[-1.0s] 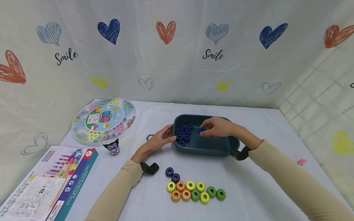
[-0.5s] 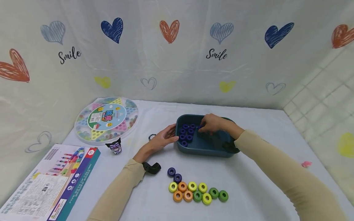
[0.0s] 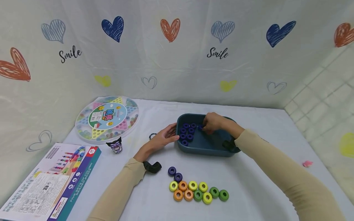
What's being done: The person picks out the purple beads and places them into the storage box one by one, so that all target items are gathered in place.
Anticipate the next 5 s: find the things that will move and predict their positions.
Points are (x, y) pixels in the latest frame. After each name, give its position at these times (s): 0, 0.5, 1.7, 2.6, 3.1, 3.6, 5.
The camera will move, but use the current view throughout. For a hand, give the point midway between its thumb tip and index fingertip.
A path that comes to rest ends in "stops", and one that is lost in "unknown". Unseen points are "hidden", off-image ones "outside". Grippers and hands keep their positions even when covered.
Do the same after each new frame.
purple ring bead: (178, 177) (178, 177) (185, 172) (196, 166) (202, 136) (202, 131) (202, 133)
right hand: (208, 128) (198, 133) (188, 175) (200, 169) (207, 138) (207, 132) (205, 131)

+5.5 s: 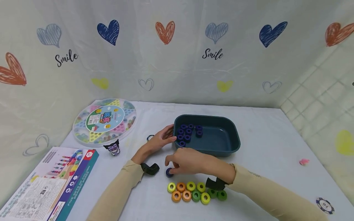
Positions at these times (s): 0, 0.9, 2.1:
purple ring bead: (169, 173) (179, 160) hidden
right hand: (174, 170) (182, 164) (205, 141)

